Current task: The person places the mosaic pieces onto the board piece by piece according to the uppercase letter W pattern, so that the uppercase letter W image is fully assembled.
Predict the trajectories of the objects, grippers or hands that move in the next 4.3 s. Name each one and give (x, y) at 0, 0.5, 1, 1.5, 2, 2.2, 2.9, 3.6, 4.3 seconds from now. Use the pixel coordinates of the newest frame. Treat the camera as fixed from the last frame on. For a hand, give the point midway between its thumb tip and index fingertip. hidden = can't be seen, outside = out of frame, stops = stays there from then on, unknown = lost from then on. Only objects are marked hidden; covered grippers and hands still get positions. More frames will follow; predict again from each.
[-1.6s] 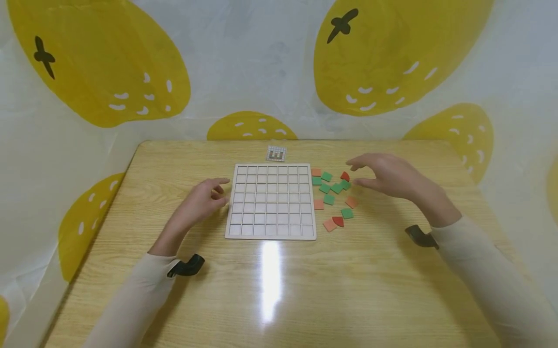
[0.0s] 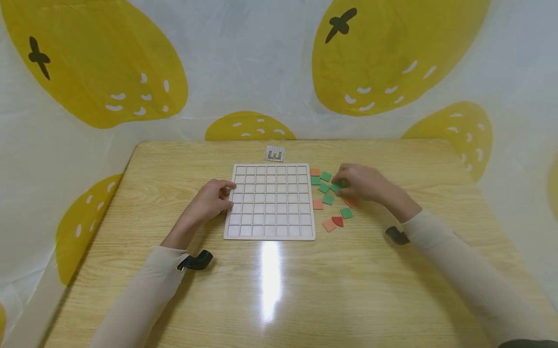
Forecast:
green square tile: (336, 188) (336, 186) (337, 183) (329, 179) (314, 179) (310, 179) (299, 182) (293, 186) (292, 187)
right hand: (342, 190) (343, 190) (344, 186) (336, 182) (321, 181) (316, 181) (305, 185) (299, 188) (298, 189)

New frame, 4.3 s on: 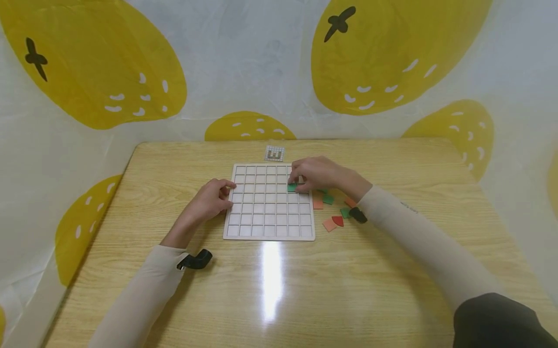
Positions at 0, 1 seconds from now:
right hand: (298, 189) (320, 193)

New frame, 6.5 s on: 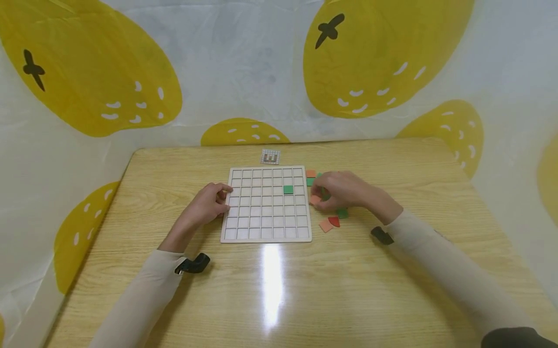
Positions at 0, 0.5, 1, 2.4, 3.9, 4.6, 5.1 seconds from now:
orange square tile: (315, 200) (310, 198) (305, 196) (293, 198) (289, 198) stops
right hand: (324, 203) (317, 200) (311, 199) (299, 200) (295, 199) (308, 191) (322, 190)

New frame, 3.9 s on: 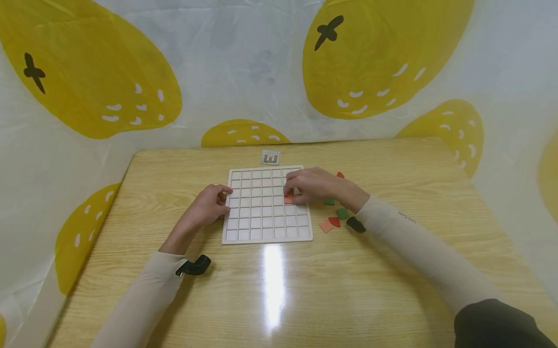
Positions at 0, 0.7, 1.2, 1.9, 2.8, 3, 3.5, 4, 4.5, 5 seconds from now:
right hand: (295, 201) (307, 192) (322, 191) (327, 192) stops

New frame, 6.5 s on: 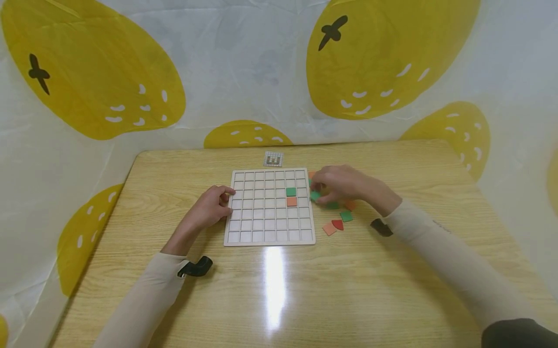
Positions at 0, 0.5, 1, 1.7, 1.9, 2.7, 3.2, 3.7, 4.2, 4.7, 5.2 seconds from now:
green square tile: (315, 196) (308, 199) (301, 203) (296, 207) (294, 209) stops
right hand: (321, 199) (314, 202) (307, 206) (302, 208) (301, 209) (301, 210) (303, 209) (314, 208) (330, 215) (348, 225) (342, 220)

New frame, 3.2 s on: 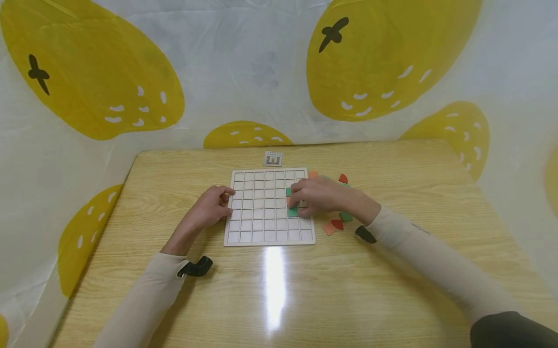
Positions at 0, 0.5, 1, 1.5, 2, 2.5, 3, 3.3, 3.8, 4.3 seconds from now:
red quarter-circle tile: (337, 224) (337, 224) (337, 224) (336, 224) (332, 219) (331, 219) (325, 214) (318, 214) (307, 216) (300, 220)
right hand: (302, 211) (314, 210) (329, 216) (347, 226) (342, 222) (341, 223) (336, 218) (329, 217) (316, 218) (308, 223)

